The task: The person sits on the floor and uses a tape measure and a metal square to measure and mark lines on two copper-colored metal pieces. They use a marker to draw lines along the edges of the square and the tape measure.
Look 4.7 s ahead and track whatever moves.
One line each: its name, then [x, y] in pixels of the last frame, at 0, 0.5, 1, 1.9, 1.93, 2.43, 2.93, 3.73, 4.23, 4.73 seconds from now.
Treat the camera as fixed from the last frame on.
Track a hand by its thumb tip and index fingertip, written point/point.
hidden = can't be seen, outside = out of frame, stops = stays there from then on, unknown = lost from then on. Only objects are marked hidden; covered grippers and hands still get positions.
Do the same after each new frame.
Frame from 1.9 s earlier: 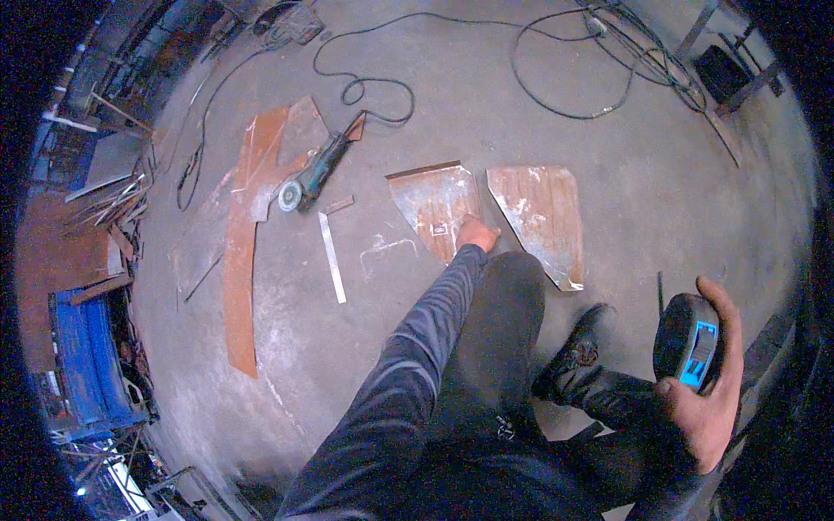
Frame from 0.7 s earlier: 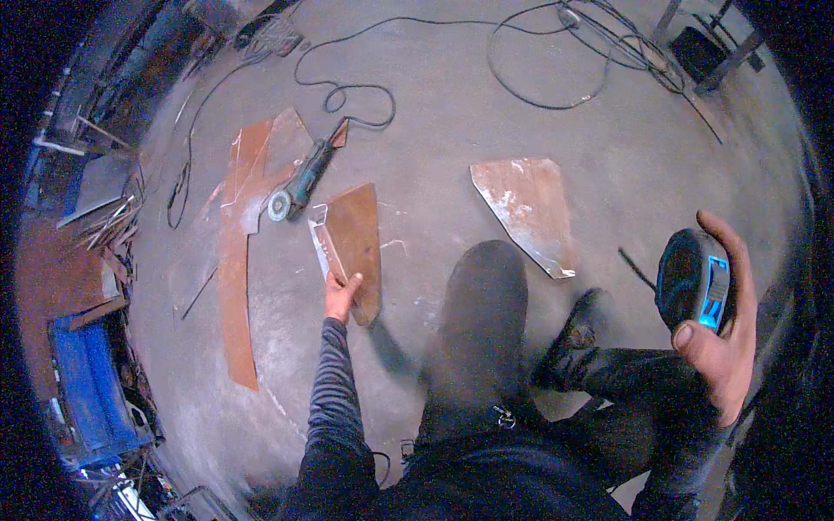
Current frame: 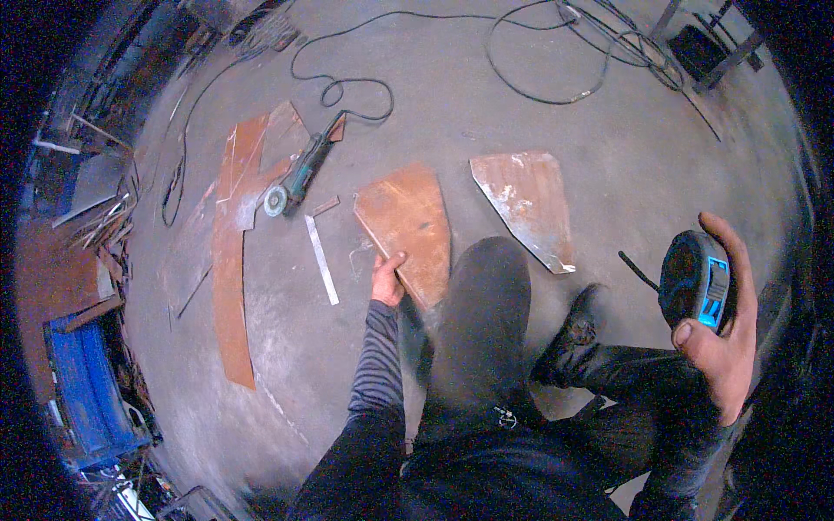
rusty copper-colored metal plate with a white curl mark: [409, 227] [436, 218] [423, 212] [413, 234] [417, 232] [428, 228] [429, 223] [425, 219] stops
black and blue tape measure: [696, 283] [683, 292] [672, 278] [660, 300] [665, 301] [661, 296] [659, 287] [672, 278] [671, 275] [651, 278]
left hand: [400, 255]/[396, 243] [434, 252]/[423, 242] [441, 269]/[405, 247] [418, 298]/[390, 258] [414, 291]/[383, 254] [424, 246]/[383, 225] [429, 276]/[419, 248] [430, 280]/[412, 250] [429, 282]/[416, 242] [422, 280]/[417, 241]
right hand: [684, 325]/[707, 217] [667, 333]/[697, 226] [655, 327]/[683, 214] [638, 348]/[673, 233] [637, 349]/[673, 232] [639, 347]/[670, 232] [636, 339]/[670, 224] [646, 330]/[677, 219] [648, 329]/[677, 215] [625, 329]/[660, 217]

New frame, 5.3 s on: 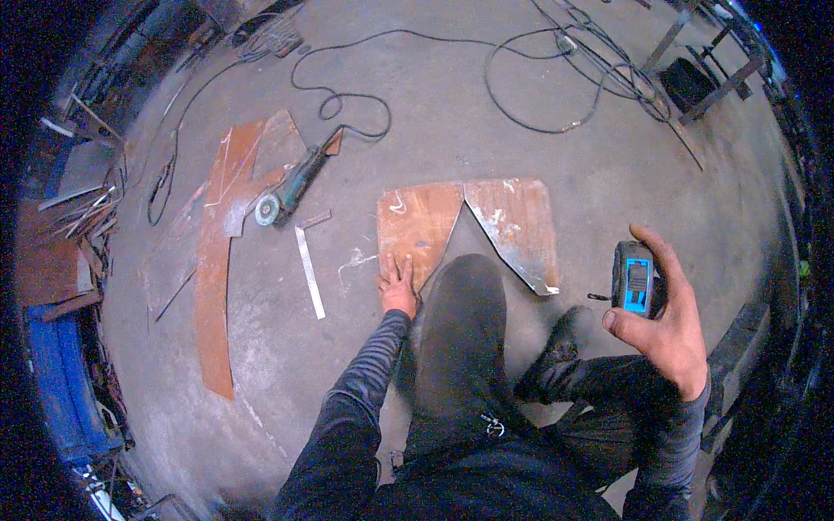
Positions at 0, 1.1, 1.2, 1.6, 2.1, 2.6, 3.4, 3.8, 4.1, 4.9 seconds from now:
black and blue tape measure: [633, 279] [540, 274] [537, 276] [540, 287] [546, 291] [542, 272] [542, 272] [540, 284] [543, 265] [524, 243]
left hand: [412, 294]/[408, 255] [507, 226]/[539, 213] [516, 247]/[544, 242] [514, 242]/[555, 256] [532, 252]/[560, 259] [524, 236]/[545, 241] [517, 236]/[548, 244] [517, 238]/[554, 252] [517, 237]/[550, 241] [536, 255]/[508, 235]
right hand: [613, 319]/[639, 231] [527, 286]/[548, 204] [528, 313]/[549, 239] [550, 301]/[566, 246] [570, 296]/[564, 268] [606, 278]/[582, 250] [596, 286]/[576, 272] [579, 283]/[564, 272] [566, 278]/[568, 257] [539, 229]/[554, 220]

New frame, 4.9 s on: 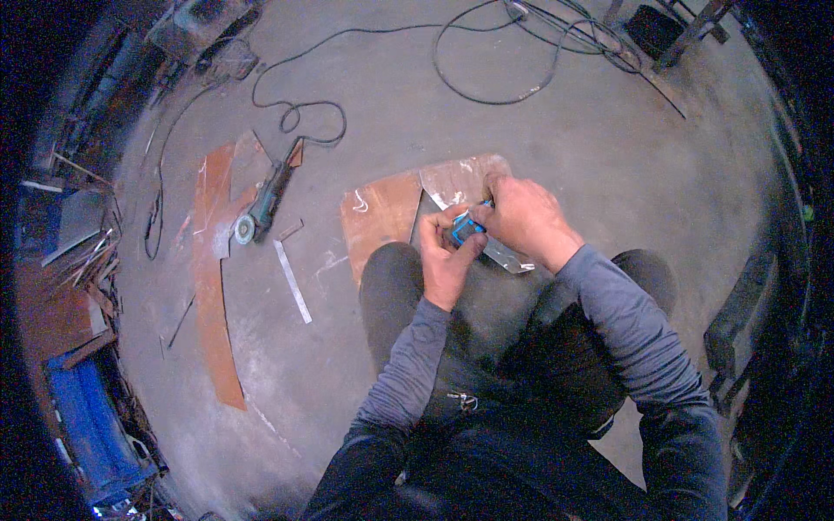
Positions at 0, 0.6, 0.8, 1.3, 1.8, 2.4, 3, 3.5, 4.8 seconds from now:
black and blue tape measure: [468, 228] [458, 239] [472, 254] [474, 290] [405, 301] [409, 308] [411, 308] [412, 308] [420, 300]
small white chalk marker: hidden [453, 207] [452, 211] [448, 219] [446, 225] [440, 234] [437, 233] [437, 236] [430, 210]
left hand: [484, 238]/[451, 222] [449, 222]/[447, 212] [459, 234]/[463, 231] [471, 271]/[472, 269] [393, 286]/[395, 287] [391, 290]/[390, 288] [396, 291]/[393, 292] [396, 292]/[391, 293] [401, 285]/[398, 287]
right hand: [479, 211]/[498, 199] [456, 211]/[452, 201] [450, 172]/[444, 172] [465, 105]/[465, 109] [449, 231]/[434, 230] [442, 237]/[436, 238] [437, 235]/[436, 239] [439, 237]/[435, 241] [433, 213]/[427, 215]

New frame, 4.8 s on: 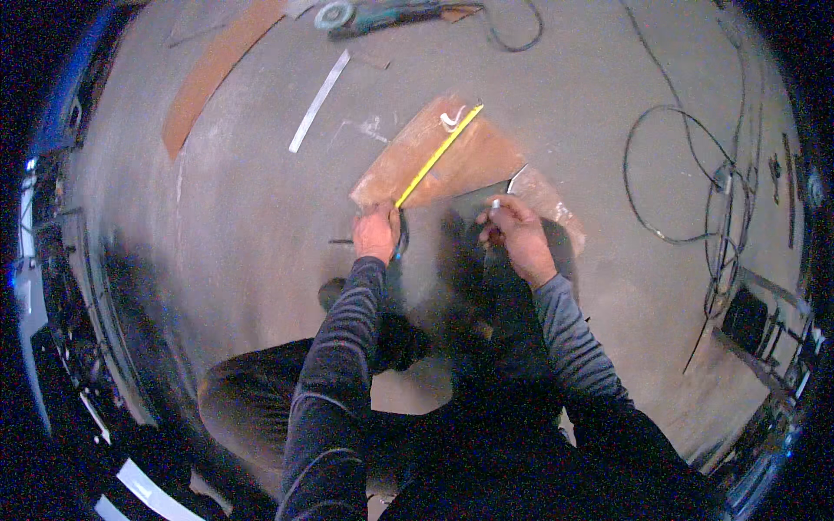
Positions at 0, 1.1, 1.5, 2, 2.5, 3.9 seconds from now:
black and blue tape measure: [395, 240] [432, 297] [431, 300] [439, 285] [440, 291] [443, 295]
small white chalk marker: [495, 206] hidden hidden [569, 241] [499, 231] [505, 239]
left hand: [395, 212]/[391, 209] [444, 267]/[440, 261] [446, 272]/[442, 267] [443, 272]/[439, 265] [451, 271]/[446, 267] [459, 276]/[451, 267]
right hand: [494, 212]/[487, 204] [563, 264]/[564, 266] [566, 262]/[565, 263] [566, 247]/[563, 241] [505, 238]/[511, 235] [509, 249]/[514, 243]

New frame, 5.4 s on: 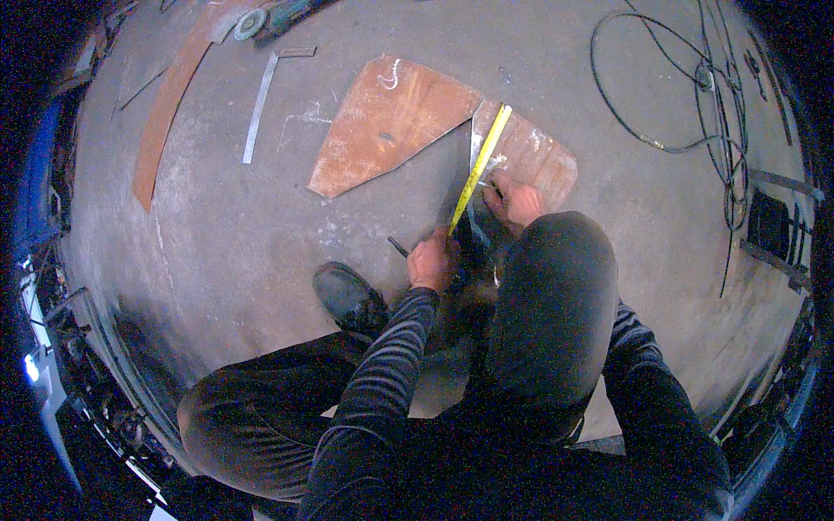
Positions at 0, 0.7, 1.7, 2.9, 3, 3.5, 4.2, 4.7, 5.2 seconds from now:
black and blue tape measure: [443, 266] [445, 261] [498, 298] [507, 300] [512, 288] stops
small white chalk marker: [483, 184] [476, 180] [557, 206] [539, 220] stops
left hand: [453, 245]/[443, 236] [450, 241]/[443, 233] [506, 265]/[498, 266] [505, 272]/[494, 274] [502, 265]/[494, 272] stops
right hand: [487, 190]/[496, 186] [486, 193]/[486, 186] [559, 208]/[560, 210] [545, 225]/[549, 224] [543, 224]/[546, 222] stops

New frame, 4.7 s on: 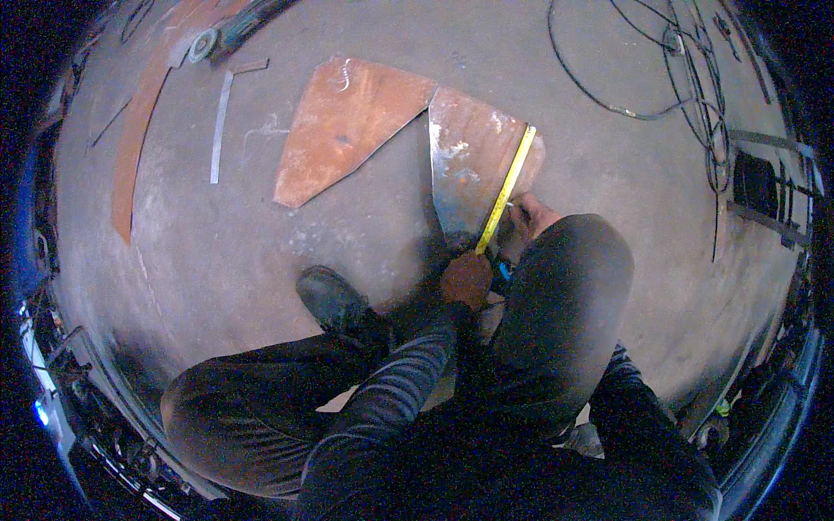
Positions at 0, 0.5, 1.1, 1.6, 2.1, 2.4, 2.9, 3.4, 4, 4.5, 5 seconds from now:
black and blue tape measure: [498, 274] [502, 275] [503, 275] [474, 241] [405, 167] [348, 181] [360, 229] [381, 250] stops
small white chalk marker: [509, 202] [513, 204] [544, 206] [530, 203] [518, 200] [514, 203] [516, 194] [457, 171] [461, 160] [596, 216] [642, 363]
left hand: [485, 259]/[477, 265] [484, 256]/[477, 267] [491, 264]/[485, 265] [513, 255]/[509, 256] [367, 103]/[387, 120] [317, 135]/[330, 142] [352, 176]/[353, 187] [372, 209]/[369, 214] [302, 125]/[298, 123] [232, 123]/[222, 110] [224, 153]/[206, 151]
right hand: [518, 212]/[519, 211] [521, 215]/[521, 211] [546, 217]/[547, 213] [546, 242]/[546, 238] [526, 199]/[523, 198] [523, 210]/[522, 210] [525, 203]/[523, 198] [463, 172]/[467, 167] [470, 171]/[469, 164] [600, 219]/[595, 215] [643, 370]/[646, 360]

